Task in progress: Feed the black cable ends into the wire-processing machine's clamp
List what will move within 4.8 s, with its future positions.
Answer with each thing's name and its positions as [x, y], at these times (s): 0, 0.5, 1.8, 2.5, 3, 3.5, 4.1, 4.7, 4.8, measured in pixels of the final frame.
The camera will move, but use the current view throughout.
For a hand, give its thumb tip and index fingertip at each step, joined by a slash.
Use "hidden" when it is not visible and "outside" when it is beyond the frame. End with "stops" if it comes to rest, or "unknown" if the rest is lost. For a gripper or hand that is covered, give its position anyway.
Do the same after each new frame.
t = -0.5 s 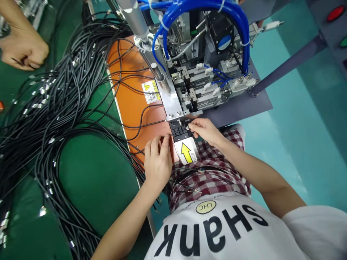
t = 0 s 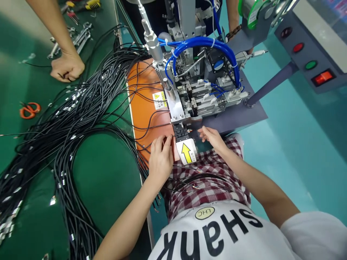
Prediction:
black cable with stripped end: [140, 150] hidden [148, 126] stops
black cable with stripped end: hidden hidden [144, 160] [149, 146] [148, 147] [148, 147] [144, 140] [146, 138] [147, 137]
left hand: [170, 150]/[172, 136] [153, 135]/[157, 126] [174, 155]/[176, 153] [186, 144]/[188, 142] [185, 144]/[187, 142] [185, 144]/[187, 141] [174, 135]/[178, 132] stops
right hand: [202, 126]/[199, 132] [211, 136]/[207, 139] [196, 149]/[192, 147] [196, 136]/[191, 136] [194, 136]/[190, 140] [191, 138]/[192, 141] [188, 127]/[190, 130] stops

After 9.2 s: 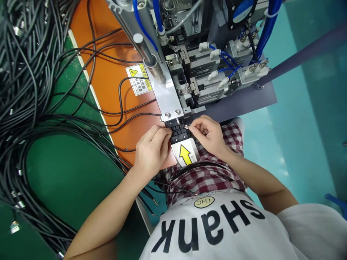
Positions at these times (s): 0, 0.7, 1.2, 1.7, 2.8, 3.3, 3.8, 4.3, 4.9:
black cable with stripped end: [126, 150] [125, 151] [125, 150] [125, 148] [140, 145] stops
black cable with stripped end: hidden hidden hidden hidden hidden [178, 206] [181, 198] [183, 193] [195, 176]
left hand: [169, 137]/[172, 134] [167, 141]/[171, 132] [166, 152]/[164, 135] [164, 154]/[165, 137] [161, 198]/[172, 189] [170, 211]/[175, 205] [174, 196]/[180, 186] [181, 201]/[186, 192] [197, 181]/[197, 180]
right hand: [191, 128]/[192, 129] [190, 123]/[190, 127] [187, 122]/[191, 129] [206, 125]/[203, 127] [220, 139]/[214, 139] [225, 141]/[219, 140] [202, 204]/[192, 195] [199, 194]/[195, 196] [207, 177]/[208, 178]

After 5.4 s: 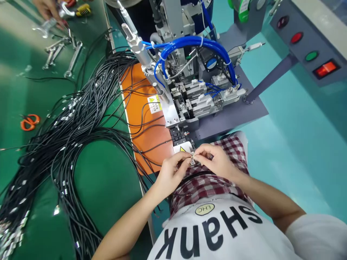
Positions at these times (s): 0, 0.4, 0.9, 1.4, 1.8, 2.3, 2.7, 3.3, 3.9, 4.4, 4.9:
right hand: [195, 157]/[195, 159] [197, 153]/[197, 154] [193, 154]/[194, 158] [196, 156]/[195, 157] [194, 157]/[195, 159] [194, 157]/[194, 159] [192, 158]/[192, 158] [191, 155]/[192, 156] [193, 155]/[187, 154] [191, 154]/[193, 158] [192, 158]/[192, 160]

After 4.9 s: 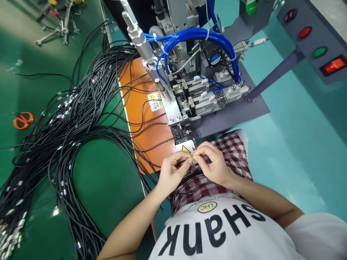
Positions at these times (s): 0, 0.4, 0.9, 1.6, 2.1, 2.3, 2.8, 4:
black cable with stripped end: [190, 156] [187, 155] [167, 150] [167, 152] [167, 152] [167, 152] [183, 158] [172, 173]
left hand: [193, 161]/[193, 160] [190, 157]/[189, 157] [167, 153]/[169, 152] [168, 156]/[169, 154] [169, 156]/[170, 155] [169, 156]/[170, 154] [184, 162]/[183, 161] [173, 174]/[175, 173]
right hand: [196, 157]/[197, 159] [197, 150]/[195, 154] [206, 145]/[203, 144] [195, 132]/[191, 129] [189, 128]/[190, 132] [187, 129]/[189, 133] [194, 158]/[190, 157] [193, 174]/[191, 173]

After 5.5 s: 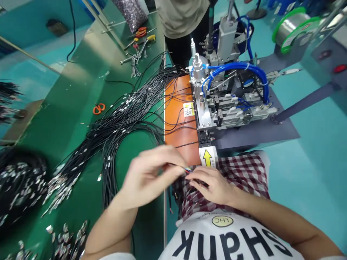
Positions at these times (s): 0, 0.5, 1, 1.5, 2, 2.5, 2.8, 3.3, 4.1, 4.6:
black cable with stripped end: [185, 169] [209, 167] [214, 167] [196, 154] [195, 154] [201, 158] [209, 156] [212, 155] [211, 156] [209, 156]
left hand: [191, 177]/[193, 176] [209, 172]/[212, 172] [212, 171]/[216, 170] [196, 158]/[198, 157] [196, 156]/[197, 156] [201, 159]/[200, 160] [210, 158]/[208, 160] [215, 158]/[212, 159] [213, 157]/[211, 159] [210, 156]/[208, 156]
right hand: [194, 182]/[188, 179] [222, 160]/[217, 159] [217, 159]/[217, 162] [218, 165]/[217, 168] [213, 172]/[213, 175] [205, 191]/[206, 189] [220, 160]/[217, 160] [217, 154]/[213, 156] [215, 159]/[213, 160] [212, 160]/[212, 162]

